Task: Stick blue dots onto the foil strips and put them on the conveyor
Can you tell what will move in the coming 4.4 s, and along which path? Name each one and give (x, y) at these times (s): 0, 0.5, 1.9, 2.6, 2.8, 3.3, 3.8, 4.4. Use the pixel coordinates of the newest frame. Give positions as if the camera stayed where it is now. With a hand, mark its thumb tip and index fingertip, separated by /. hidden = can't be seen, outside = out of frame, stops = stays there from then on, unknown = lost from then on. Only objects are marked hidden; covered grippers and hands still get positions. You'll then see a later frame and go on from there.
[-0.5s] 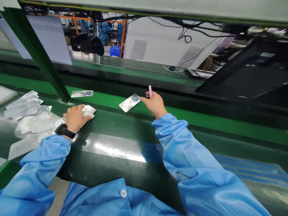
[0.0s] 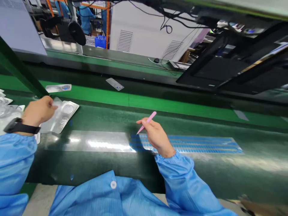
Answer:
pink tweezers: (147, 122) (141, 132) (132, 133) (132, 134) (132, 134) (139, 141) (123, 154) (124, 153)
silver foil strip: (53, 115) hidden (116, 157) stops
right hand: (141, 121)/(138, 124) (132, 135)/(134, 137) (124, 136)/(126, 141) (124, 137)/(125, 140) (124, 137)/(125, 140) (131, 140)/(128, 142) (124, 153)/(120, 148) (124, 153)/(120, 148)

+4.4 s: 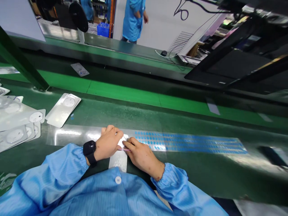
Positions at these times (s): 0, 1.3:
pink tweezers: (126, 149) (151, 124)
silver foil strip: (119, 154) (127, 95)
silver foil strip: (63, 110) (55, 105)
left hand: (120, 149)/(120, 139) (55, 101)/(45, 90)
right hand: (127, 149)/(122, 144) (146, 121)/(141, 126)

